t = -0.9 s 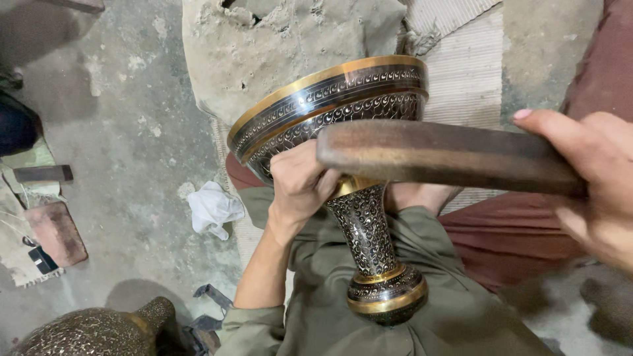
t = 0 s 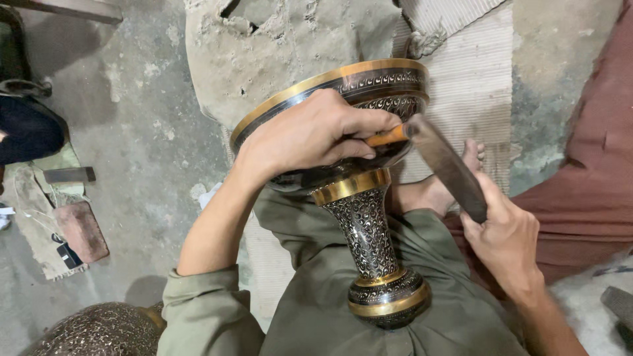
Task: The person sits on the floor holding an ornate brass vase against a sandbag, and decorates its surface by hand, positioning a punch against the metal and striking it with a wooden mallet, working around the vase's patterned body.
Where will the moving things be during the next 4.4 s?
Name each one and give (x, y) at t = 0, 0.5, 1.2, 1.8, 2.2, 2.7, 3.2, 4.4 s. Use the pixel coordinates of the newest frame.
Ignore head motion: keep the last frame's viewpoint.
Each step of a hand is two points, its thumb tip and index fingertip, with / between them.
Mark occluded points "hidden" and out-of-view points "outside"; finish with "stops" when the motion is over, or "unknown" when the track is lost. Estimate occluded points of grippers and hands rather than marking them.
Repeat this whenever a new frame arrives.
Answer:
dark wooden mallet stick: (448, 168) (481, 180) (508, 123) (456, 133) (406, 135) (440, 132) (475, 143) (537, 80)
orange-handled metal punch: (388, 136) (391, 150) (345, 132) (306, 158) hidden hidden hidden (358, 111)
left hand: (375, 155)/(402, 125) (366, 151)/(405, 144) (349, 145)/(345, 122) (331, 142)/(307, 140) (328, 146)/(314, 153) (338, 144)/(330, 142) (362, 146)/(362, 126) (356, 130)/(358, 89)
right hand: (465, 207)/(475, 170) (485, 197)/(512, 170) (569, 164)/(540, 112) (563, 150)/(513, 96) (523, 128)/(482, 77) (540, 139)/(496, 101) (547, 168)/(535, 122) (548, 159)/(542, 101)

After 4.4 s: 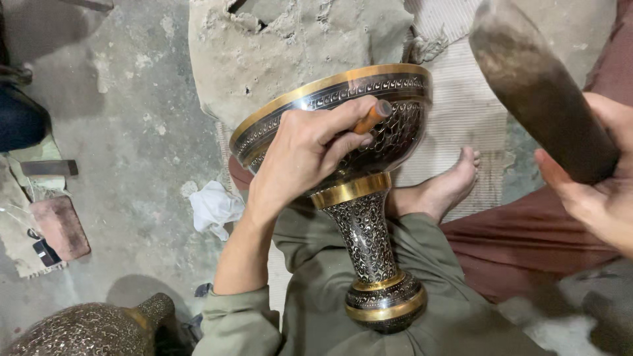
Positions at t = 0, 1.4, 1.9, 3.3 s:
dark wooden mallet stick: (544, 94) (443, 177) (474, 172) (476, 163)
orange-handled metal punch: (370, 118) (407, 131) (403, 134) (388, 116)
left hand: (366, 137)/(372, 95) (385, 151)/(426, 123) (380, 152)/(411, 126) (375, 139)/(405, 101)
right hand: (551, 171)/(548, 114) (454, 213)/(471, 180) (486, 208)/(507, 177) (502, 191)/(521, 164)

